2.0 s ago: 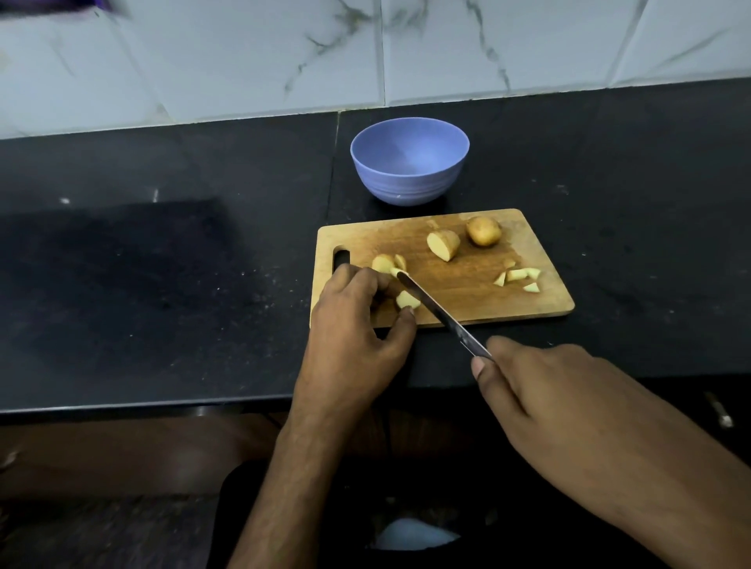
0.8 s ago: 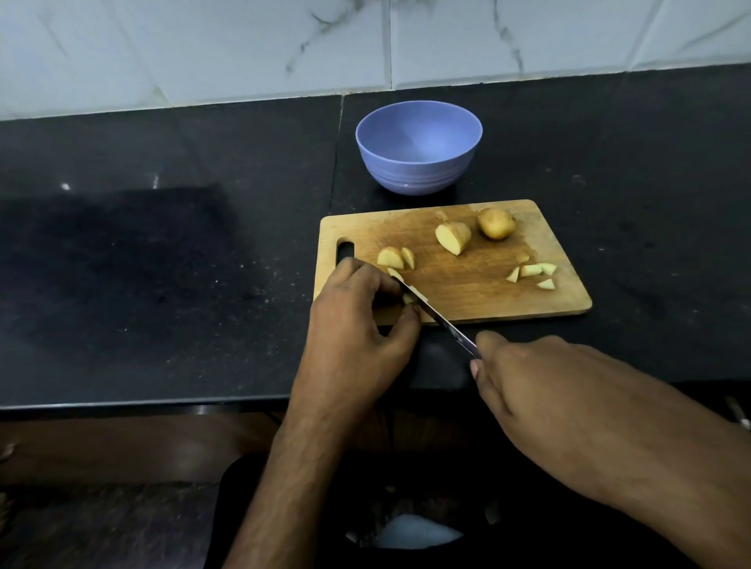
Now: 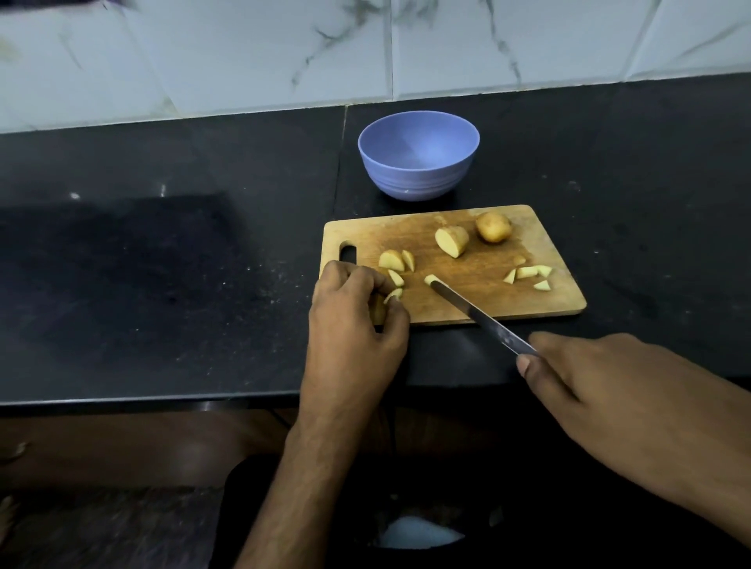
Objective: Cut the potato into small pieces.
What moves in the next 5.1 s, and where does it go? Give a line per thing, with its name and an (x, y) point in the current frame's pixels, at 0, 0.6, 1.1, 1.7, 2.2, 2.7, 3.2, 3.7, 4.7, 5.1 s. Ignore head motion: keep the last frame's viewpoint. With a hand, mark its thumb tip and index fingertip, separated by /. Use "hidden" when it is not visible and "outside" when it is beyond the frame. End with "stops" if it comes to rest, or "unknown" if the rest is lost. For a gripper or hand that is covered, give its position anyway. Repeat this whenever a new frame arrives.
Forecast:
kitchen knife: (490, 325) (504, 328) (500, 304) (498, 321) (496, 309) (489, 312) (544, 291) (512, 304) (573, 298) (625, 279)
partly cut potato slice: (393, 296) (407, 303) (407, 303) (407, 303) (407, 303) (406, 302) (466, 274) hidden hidden hidden
potato strip: (432, 280) (441, 280) (447, 277) (508, 240) stops
left hand: (400, 298)/(394, 287) (434, 295)/(430, 262) (447, 283)/(432, 270) (428, 275)/(423, 271) (390, 279)/(406, 267) (411, 301)/(409, 296) (469, 269)/(466, 260) (459, 279)/(459, 269) (480, 269)/(479, 251) (511, 250)/(505, 230)
right hand: (513, 338)/(544, 378) (531, 344)/(567, 384) (519, 324)/(533, 361) (520, 346)/(551, 380) (515, 333)/(535, 371) (508, 334)/(514, 367) (563, 316)/(569, 355) (529, 330)/(537, 362) (585, 319)/(608, 357) (638, 306)/(679, 350)

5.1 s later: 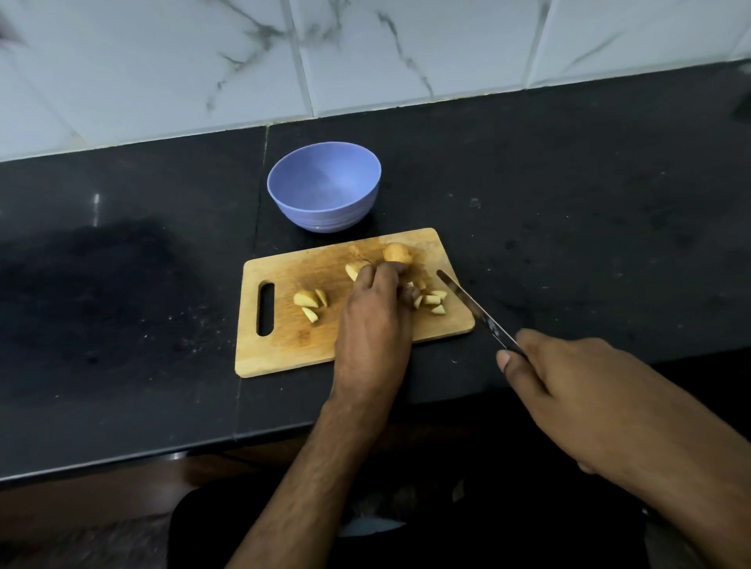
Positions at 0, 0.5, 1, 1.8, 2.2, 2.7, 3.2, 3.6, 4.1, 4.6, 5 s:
kitchen knife: (485, 317) (451, 321) (386, 337) (358, 352) (380, 360) (415, 332) (462, 318) (418, 327) (382, 336) (364, 334) (377, 332)
half-round potato slice: (305, 299) (305, 299) (305, 299) (305, 299) (305, 299) (305, 299) (305, 299) (294, 288) (281, 273) (285, 277) (317, 321)
thin potato wedge: (310, 314) (310, 313) (309, 313) (329, 320) (326, 325) hidden hidden hidden hidden hidden hidden
left hand: (410, 284)/(406, 264) (356, 296)/(349, 287) (318, 314)/(302, 305) (326, 329)/(323, 321) (326, 327)/(323, 306) (353, 322)/(349, 317) (401, 285)/(407, 272) (352, 296)/(350, 282) (315, 302)/(298, 282) (295, 278)/(276, 265) (324, 329)/(316, 307)
right hand: (493, 341)/(524, 376) (459, 342)/(482, 367) (393, 356)/(414, 378) (365, 371)/(385, 388) (400, 386)/(427, 406) (425, 354)/(456, 376) (470, 343)/(509, 376) (425, 349)/(451, 370) (386, 358)/(414, 376) (367, 354)/(396, 370) (380, 353)/(406, 371)

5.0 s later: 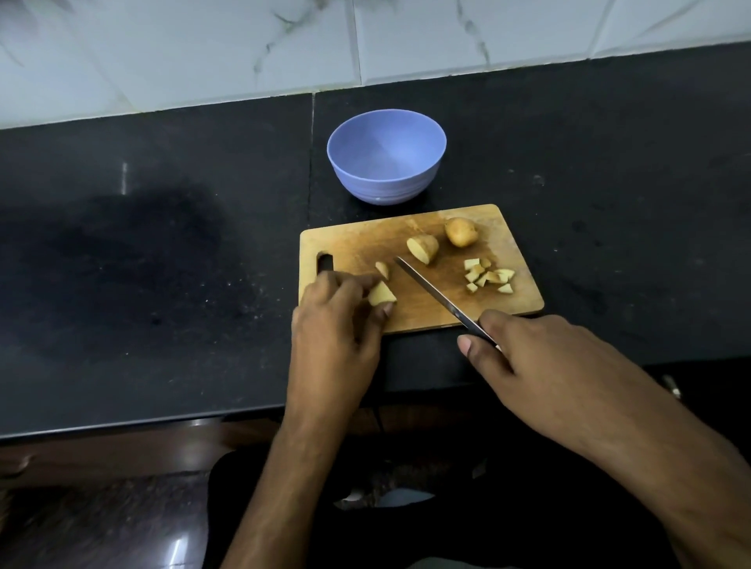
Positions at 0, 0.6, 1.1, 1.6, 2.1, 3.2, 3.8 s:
kitchen knife: (452, 307) (447, 321) (425, 311) (456, 338) (427, 323) (412, 320) (442, 341)
half-round potato slice: (381, 294) (399, 303) (397, 303) (396, 305) (395, 307) (385, 305) (381, 303)
left hand: (388, 303)/(379, 280) (407, 311)/(393, 288) (404, 309)/(392, 287) (403, 314)/(388, 291) (401, 314)/(391, 291) (390, 310)/(379, 292) (388, 308)/(376, 291)
right hand: (456, 329)/(481, 348) (451, 340)/(476, 361) (444, 328)/(452, 349) (477, 357)/(506, 392) (443, 341)/(451, 357) (426, 339)/(441, 355) (463, 363)/(489, 390)

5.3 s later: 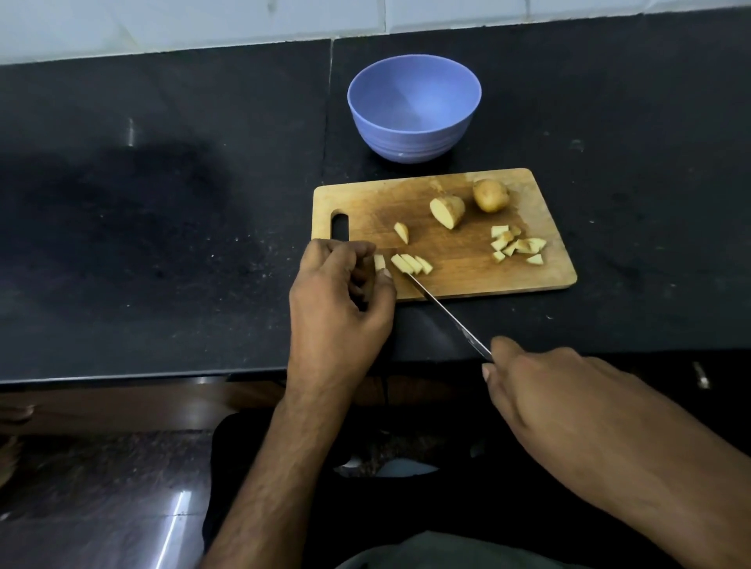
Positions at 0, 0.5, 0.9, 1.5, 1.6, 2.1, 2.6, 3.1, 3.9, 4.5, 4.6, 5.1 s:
kitchen knife: (455, 320) (428, 300) (417, 297) (440, 315) (441, 314) (454, 303) (462, 289) (536, 279) (575, 283) (484, 301) (469, 304) (434, 304)
left hand: (386, 268)/(376, 249) (378, 273)/(375, 269) (376, 271)/(376, 270) (361, 261)/(369, 258) (360, 262)/(372, 259) (397, 266)/(389, 253) (381, 257)/(380, 257) (468, 256)/(462, 254) (450, 242)/(447, 228) (412, 271)/(393, 262) (407, 271)/(387, 263) (399, 273)/(389, 264)
right hand: (477, 346)/(500, 375) (449, 325)/(459, 351) (437, 318)/(449, 345) (461, 336)/(486, 371) (466, 336)/(488, 370) (477, 324)/(498, 359) (483, 311)/(500, 343) (557, 303)/(563, 335) (598, 309)/(616, 349) (500, 322)/(536, 361) (486, 327)/(525, 365) (450, 328)/(465, 357)

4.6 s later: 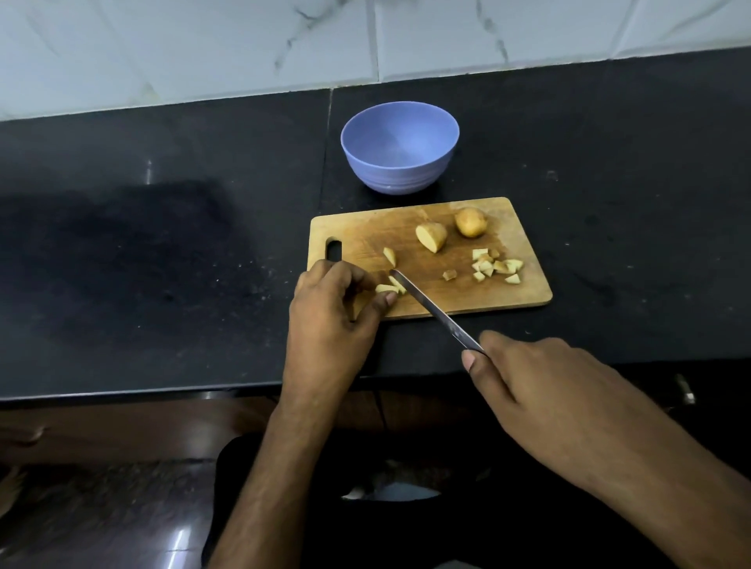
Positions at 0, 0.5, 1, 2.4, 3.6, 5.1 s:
kitchen knife: (444, 318) (414, 319) (417, 327) (552, 295) (447, 315) (504, 305)
left hand: (393, 291)/(374, 284) (386, 293)/(376, 285) (376, 291)/(373, 286) (463, 259)/(481, 242) (393, 292)/(389, 280) (400, 290)/(395, 293)
right hand: (459, 339)/(495, 373) (426, 340)/(443, 368) (433, 349)/(453, 378) (564, 323)/(586, 363) (453, 335)/(489, 369) (519, 330)/(544, 367)

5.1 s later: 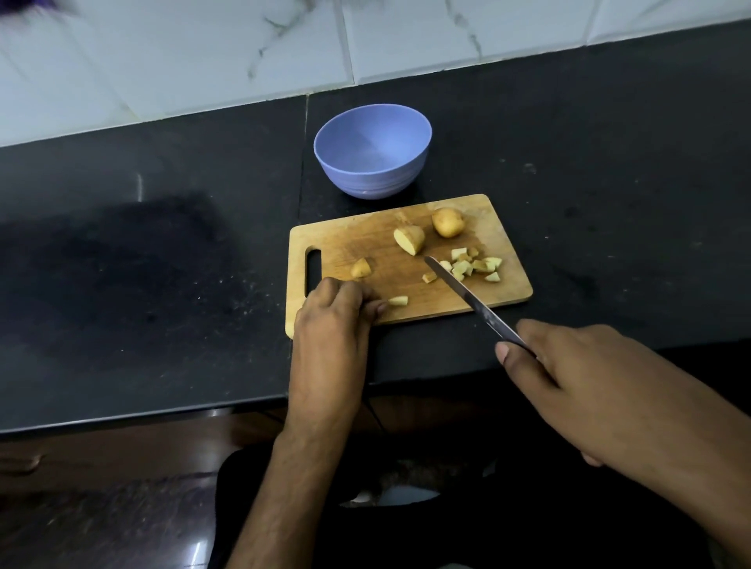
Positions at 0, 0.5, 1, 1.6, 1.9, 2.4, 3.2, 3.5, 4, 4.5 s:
kitchen knife: (480, 307) (515, 299) (520, 309) (448, 332) (435, 337) (443, 328) (429, 334) (459, 346) (492, 307) (563, 272)
left hand: (380, 296)/(376, 299) (424, 246)/(426, 255) (414, 276)/(412, 267) (399, 302)/(387, 297) (394, 308)/(387, 297) (396, 302)/(388, 296) (385, 299)/(380, 293) (389, 303)/(379, 302) (401, 294)/(404, 289) (477, 262)/(487, 257)
right hand: (495, 332)/(524, 368) (526, 325)/(553, 362) (528, 330)/(571, 371) (454, 357)/(495, 394) (442, 362)/(479, 394) (451, 353)/(481, 383) (459, 364)/(463, 374) (476, 372)/(507, 399) (504, 334)/(530, 367) (569, 308)/(598, 350)

